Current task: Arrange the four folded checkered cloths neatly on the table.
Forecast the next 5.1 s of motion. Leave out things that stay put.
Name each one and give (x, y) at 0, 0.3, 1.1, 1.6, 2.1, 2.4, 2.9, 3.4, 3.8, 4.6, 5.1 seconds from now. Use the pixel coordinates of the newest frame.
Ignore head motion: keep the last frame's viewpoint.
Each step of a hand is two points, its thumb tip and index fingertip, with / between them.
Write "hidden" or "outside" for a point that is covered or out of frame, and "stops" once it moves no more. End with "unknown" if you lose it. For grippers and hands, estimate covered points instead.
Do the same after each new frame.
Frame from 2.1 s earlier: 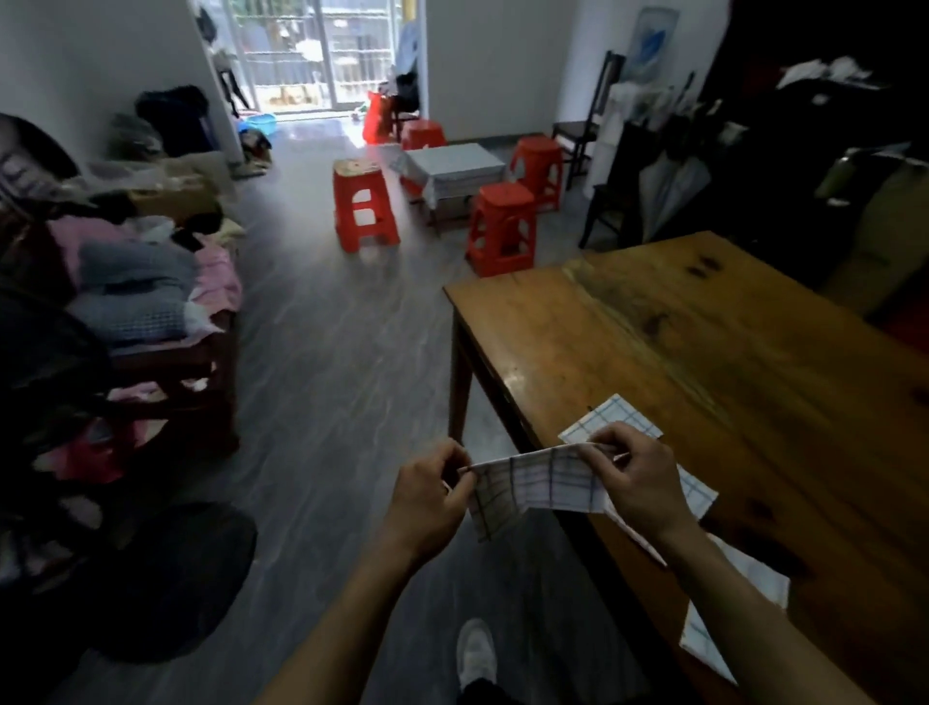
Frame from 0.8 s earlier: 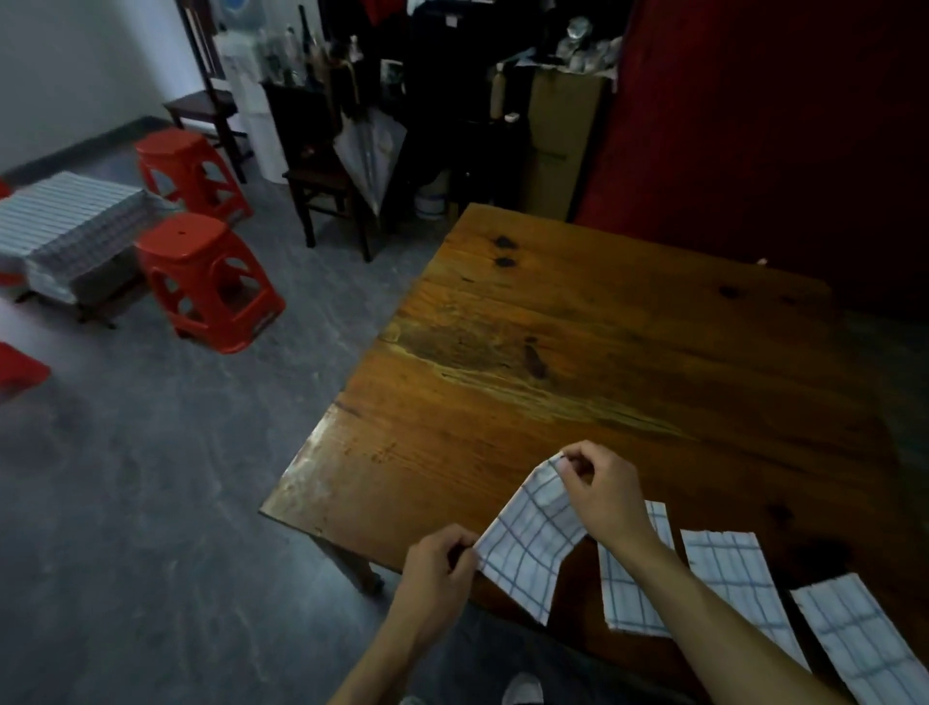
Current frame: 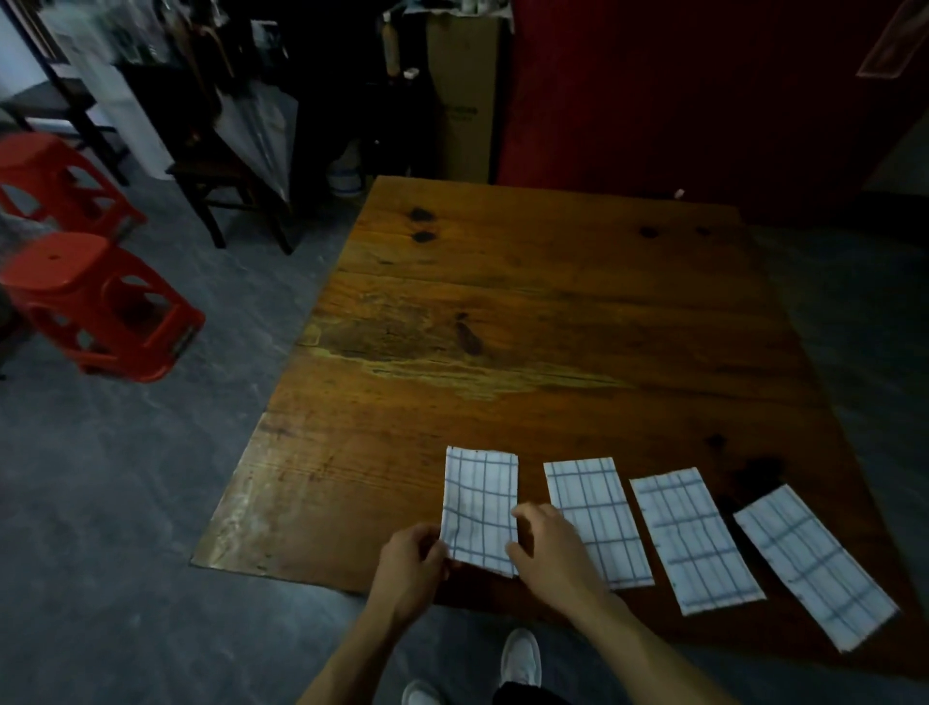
folded white checkered cloth: (598, 520) (598, 520) (598, 520) (598, 520) (598, 520) (598, 520) (604, 522) (598, 519) (589, 511) (580, 512) (578, 510)
left hand: (442, 541)/(458, 546) (435, 518)/(434, 522) (471, 519)/(471, 497) (471, 517)/(467, 484) (470, 518)/(463, 483) (533, 535)/(532, 492) (585, 554)/(575, 507) (589, 552)/(573, 503) (575, 535)/(565, 492) (566, 531)/(554, 493) (565, 531)/(553, 491)
right hand: (503, 536)/(508, 502) (503, 541)/(508, 500) (489, 556)/(509, 512) (492, 538)/(513, 495) (510, 529)/(522, 492) (604, 546)/(612, 514) (628, 542)/(635, 505) (618, 534)/(626, 503) (604, 532)/(614, 504) (594, 535)/(605, 506) (593, 534)/(604, 502)

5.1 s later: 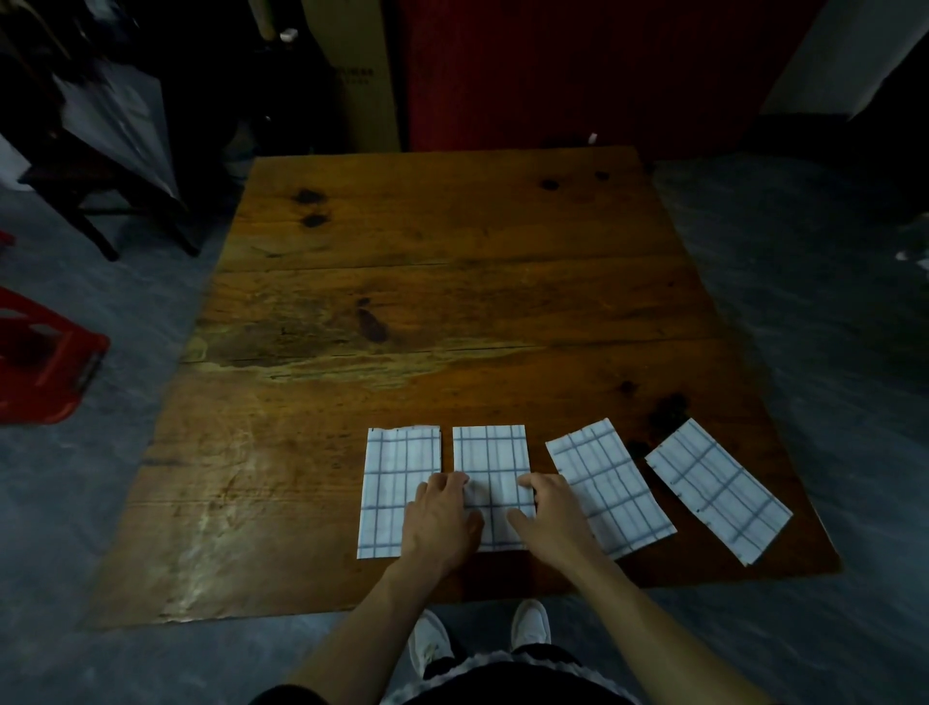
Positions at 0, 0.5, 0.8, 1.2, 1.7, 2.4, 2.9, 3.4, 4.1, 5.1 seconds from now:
folded white checkered cloth: (610, 487) (610, 487) (610, 487) (600, 486) (601, 486) (592, 478) (585, 480) (589, 479) stops
left hand: (480, 509)/(467, 470) (478, 508)/(467, 471) (509, 496)/(500, 461) (578, 496)/(569, 471) (598, 505)/(579, 475) (590, 477)/(574, 448) (582, 499)/(572, 463) (590, 506)/(579, 470) (588, 504)/(575, 467) (715, 505)/(693, 467)
right hand: (508, 507)/(519, 471) (508, 503)/(519, 472) (557, 505)/(567, 473) (633, 487)/(636, 458) (635, 498)/(632, 463) (619, 485)/(619, 456) (610, 487)/(610, 459) (614, 487)/(615, 460) (622, 484)/(621, 454) (751, 472)/(742, 442)

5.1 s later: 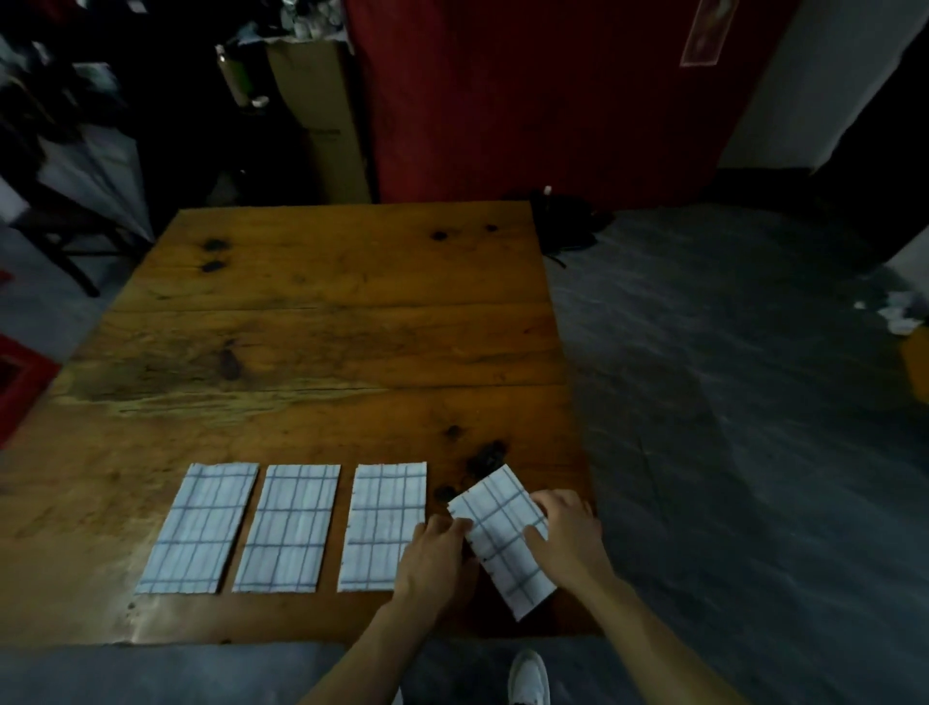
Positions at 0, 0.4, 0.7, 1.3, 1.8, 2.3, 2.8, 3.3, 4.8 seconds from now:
folded white checkered cloth: (507, 539) (507, 538) (504, 540) (504, 543) (502, 543) (496, 532) (483, 515) (482, 515) (472, 518)
left hand: (477, 553)/(473, 513) (486, 569)/(481, 533) (489, 572)/(487, 536) (480, 577)/(480, 534) (489, 579)/(481, 525) (500, 594)/(500, 544) (477, 571)/(480, 518) (476, 566)/(474, 523) (442, 559)/(438, 502)
right hand: (524, 521)/(530, 490) (525, 527)/(532, 496) (517, 530)/(527, 498) (523, 538)/(541, 501) (524, 545)/(527, 511) (512, 586)/(517, 528) (511, 570)/(506, 523) (497, 557)/(497, 499) (480, 572)/(490, 507)

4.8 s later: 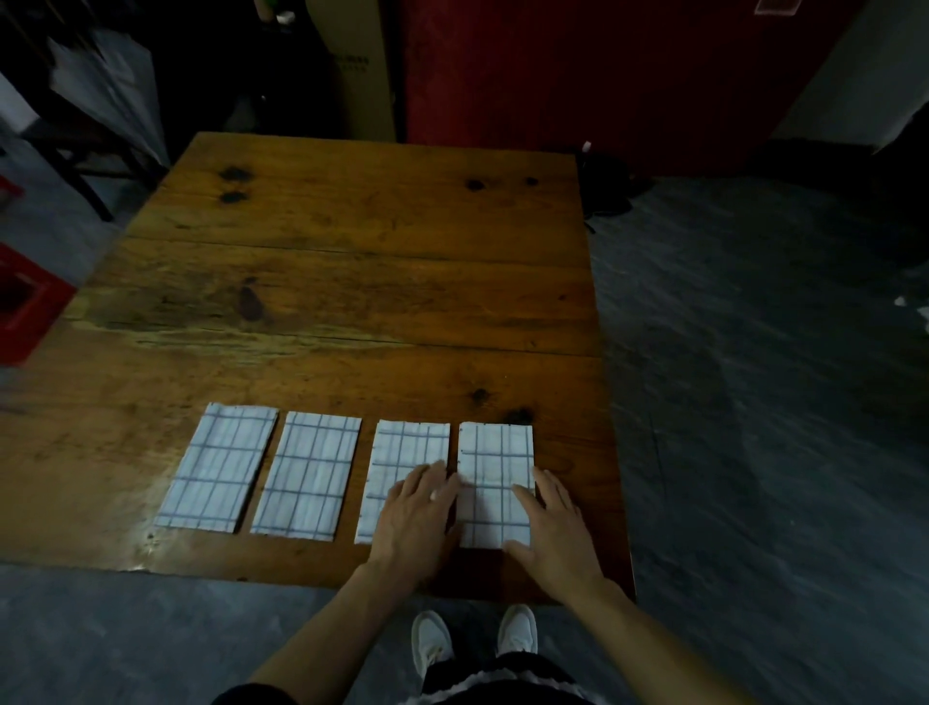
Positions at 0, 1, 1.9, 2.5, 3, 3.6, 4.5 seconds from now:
left hand: (464, 522)/(463, 466) (442, 529)/(436, 461) (327, 507)/(334, 448) (319, 524)/(333, 459) (296, 499)/(303, 439) (237, 522)/(255, 457) (217, 511)/(216, 462)
right hand: (501, 539)/(515, 476) (468, 531)/(479, 472) (382, 497)/(390, 452) (356, 513)/(369, 460) (307, 524)/(323, 461) stops

